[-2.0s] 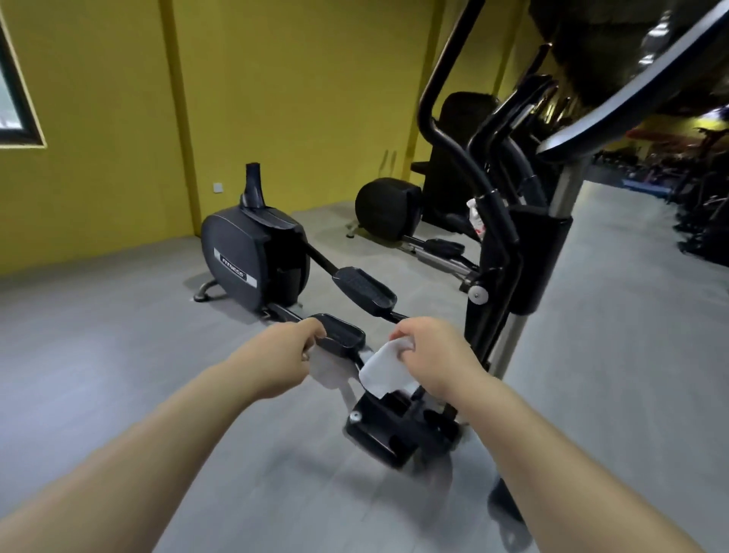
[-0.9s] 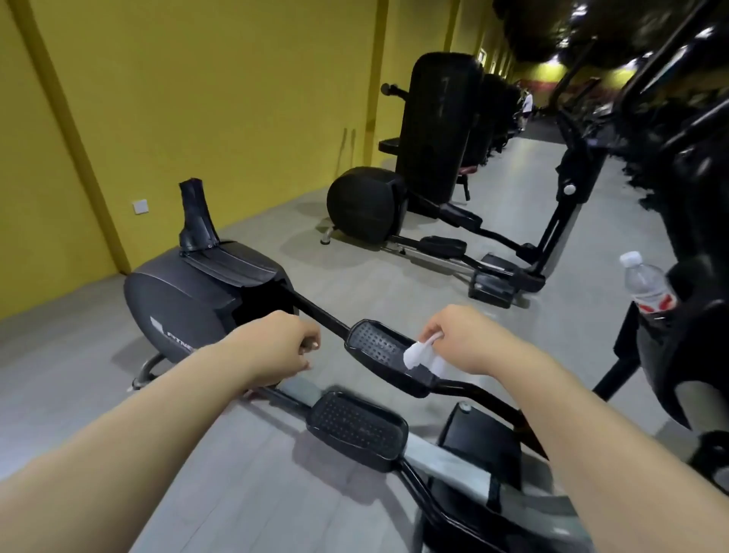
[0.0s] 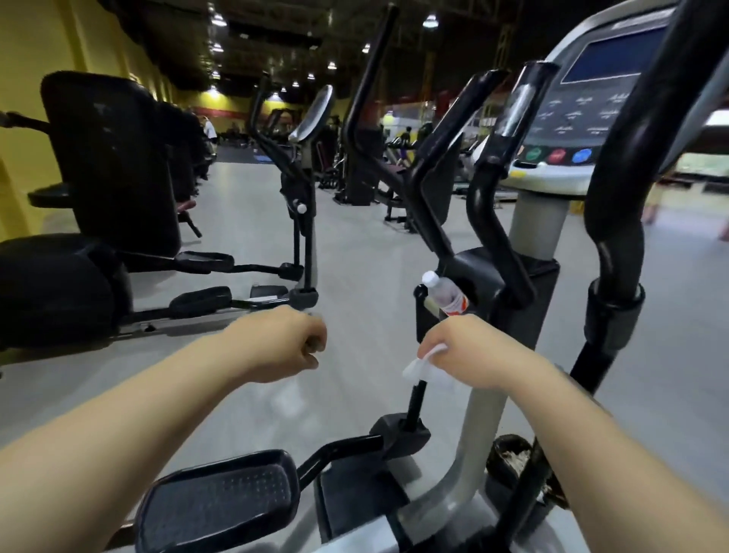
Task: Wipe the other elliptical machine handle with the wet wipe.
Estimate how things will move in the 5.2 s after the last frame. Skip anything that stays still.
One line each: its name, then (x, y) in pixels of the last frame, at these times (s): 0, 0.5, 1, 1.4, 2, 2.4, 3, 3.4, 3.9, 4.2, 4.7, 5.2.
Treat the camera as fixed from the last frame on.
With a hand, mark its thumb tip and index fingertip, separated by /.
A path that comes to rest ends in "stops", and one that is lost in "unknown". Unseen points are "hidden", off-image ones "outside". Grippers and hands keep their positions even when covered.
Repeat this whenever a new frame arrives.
white wet wipe: (424, 367) (452, 277) (454, 240) (461, 196) (560, 39) outside outside outside outside outside outside outside
left hand: (317, 359)/(316, 352) (416, 247)/(420, 247) (435, 197)/(445, 197) (492, 146)/(491, 134) (545, 68)/(577, 64) outside outside outside outside outside outside outside
right hand: (442, 352)/(414, 365) (467, 266)/(445, 276) (462, 226)/(449, 227) (481, 176)/(469, 182) (603, 1)/(575, 13) outside outside outside outside outside outside outside

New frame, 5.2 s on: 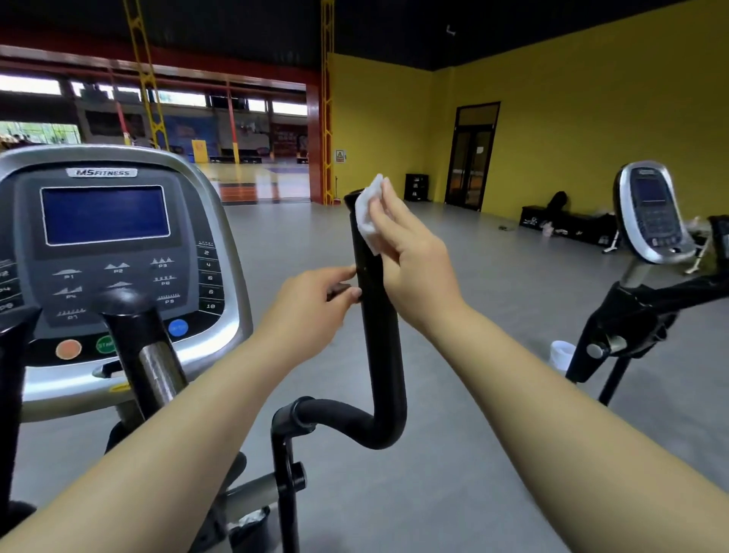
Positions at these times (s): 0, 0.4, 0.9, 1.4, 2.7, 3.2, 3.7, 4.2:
white wet wipe: (368, 213) (359, 271) (374, 365) (370, 336) (397, 320) (392, 273) (369, 188) (344, 175)
left hand: (357, 280)/(362, 259) (331, 288)/(343, 284) (320, 313)/(338, 302) (340, 300)/(346, 302) (376, 291)/(361, 285) (371, 254)/(354, 223) (353, 276)/(351, 260) (323, 280)/(324, 269)
right hand: (381, 239)/(371, 192) (387, 284)/(366, 280) (400, 385)/(368, 377) (390, 364)/(367, 347) (399, 308)/(392, 332) (392, 263)/(398, 296) (376, 194)/(365, 183) (365, 212)/(342, 199)

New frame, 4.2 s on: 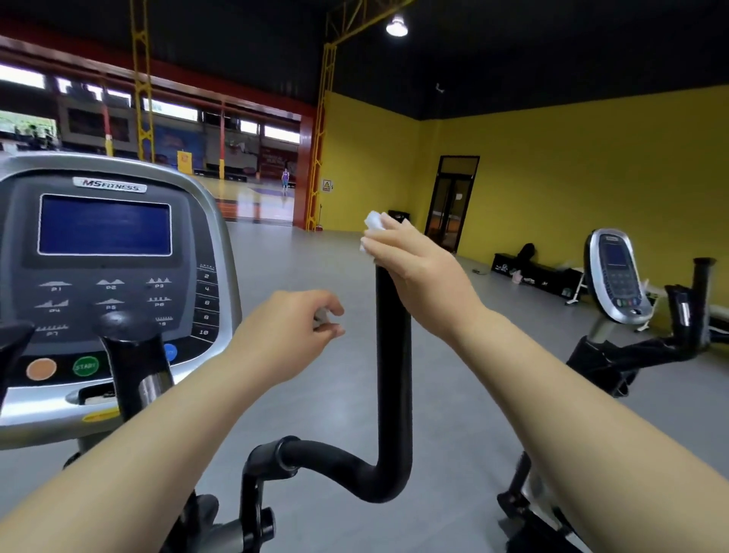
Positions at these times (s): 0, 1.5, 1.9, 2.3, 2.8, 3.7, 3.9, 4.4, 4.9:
white wet wipe: (374, 225) (368, 471) (395, 396) (440, 255) (404, 256) (421, 336) (418, 333) (416, 379) (412, 465)
left hand: (343, 323)/(343, 311) (313, 425)/(318, 413) (340, 392)/(344, 384) (396, 289)/(376, 258) (398, 285)/(387, 273) (394, 296)/(380, 247) (391, 297)/(380, 248) (385, 318)/(382, 271) (388, 346)/(377, 294)
right hand: (390, 261)/(369, 247) (398, 469)/(391, 472) (410, 403)/(403, 403) (458, 258)/(444, 239) (410, 257)/(385, 243) (407, 275)/(373, 303) (418, 266)/(369, 280) (420, 337)/(379, 348) (427, 479)/(407, 465)

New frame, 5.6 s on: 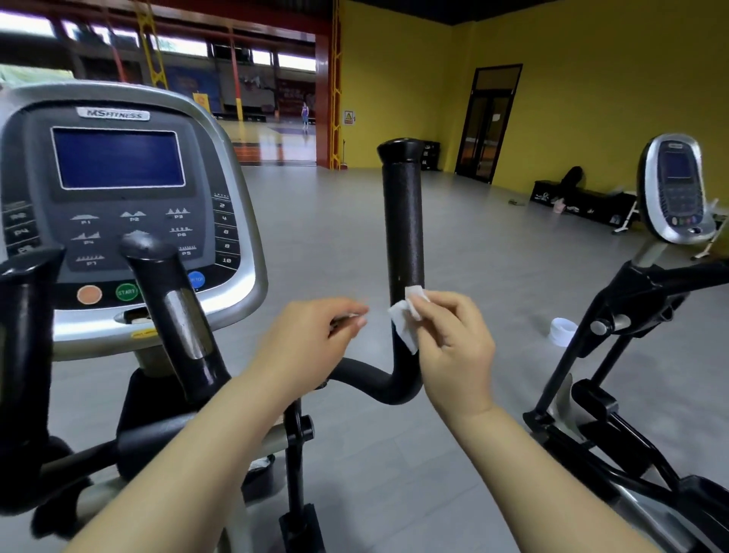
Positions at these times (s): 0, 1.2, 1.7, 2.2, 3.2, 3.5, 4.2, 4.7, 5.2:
white wet wipe: (407, 318) (120, 252) (125, 266) (142, 293) (183, 337) (174, 310) (158, 250) (201, 309) hidden
left hand: (364, 315)/(374, 306) (18, 268)/(36, 237) (19, 278)/(32, 242) (18, 348)/outside (8, 378)/outside (37, 346)/(50, 325) (117, 261)/(126, 263) (153, 266)/(129, 238) (148, 268)/(127, 241)
right hand: (423, 315)/(409, 299) (114, 229)/(118, 237) (133, 267)/(108, 225) (160, 336)/(157, 318) (165, 355)/(209, 294) (150, 325)/(192, 271) (136, 260)/(144, 260) (182, 262)/(173, 300) (195, 284)/(182, 326)

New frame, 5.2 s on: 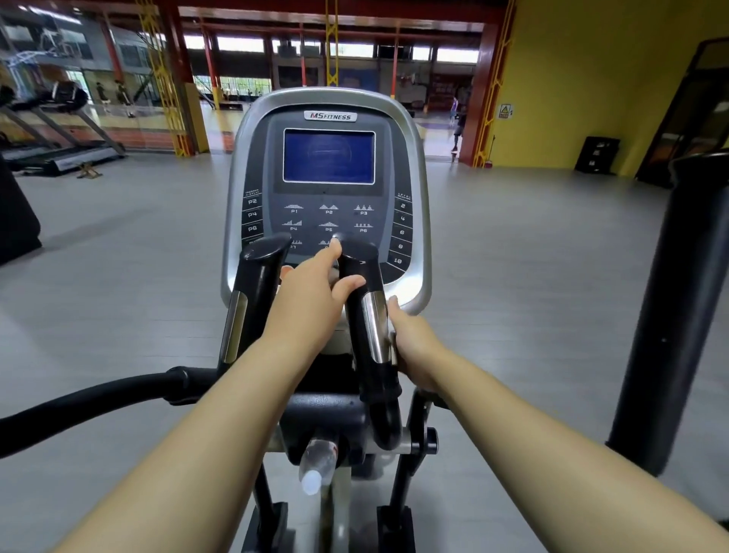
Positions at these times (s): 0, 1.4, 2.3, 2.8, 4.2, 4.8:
white wet wipe: hidden hidden hidden (259, 275) (240, 348) (273, 261)
left hand: (359, 270)/(343, 241) (261, 291)/(238, 255) (254, 303)/(242, 297) (251, 302)/(239, 295) (212, 385)/(225, 375) (223, 338)/(234, 349)
right hand: (385, 287)/(362, 323) (342, 368)/(360, 358) (272, 219)/(274, 228) (247, 266)/(250, 271) (238, 386)/(244, 329) (270, 251)/(264, 250)

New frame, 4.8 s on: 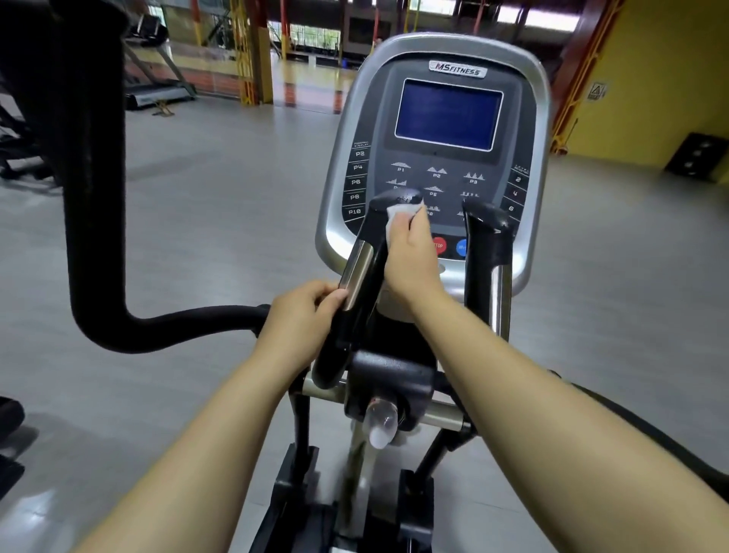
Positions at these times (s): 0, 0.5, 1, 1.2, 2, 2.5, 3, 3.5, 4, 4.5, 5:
white wet wipe: (401, 217) (386, 220) (384, 227) (383, 229) (379, 240) (387, 276) (376, 323) (272, 195) outside (18, 4) (92, 117)
left hand: (341, 286)/(348, 298) (337, 302)/(348, 306) (310, 325)/(310, 333) (293, 329)/(293, 336) (332, 295)/(334, 290) (345, 293)/(354, 283) (338, 323)/(336, 322) (177, 283)/(175, 294) (85, 166)/(56, 142) (102, 170)/(80, 143) (64, 231)/(80, 220)
right hand: (403, 205)/(392, 204) (391, 236)/(414, 196) (329, 273)/(335, 272) (309, 342)/(316, 334) (368, 263)/(405, 216) (385, 255)/(353, 269) (374, 305)/(384, 340) (268, 175)/(236, 165) outside outside/(45, 30) (120, 185)/(60, 106)

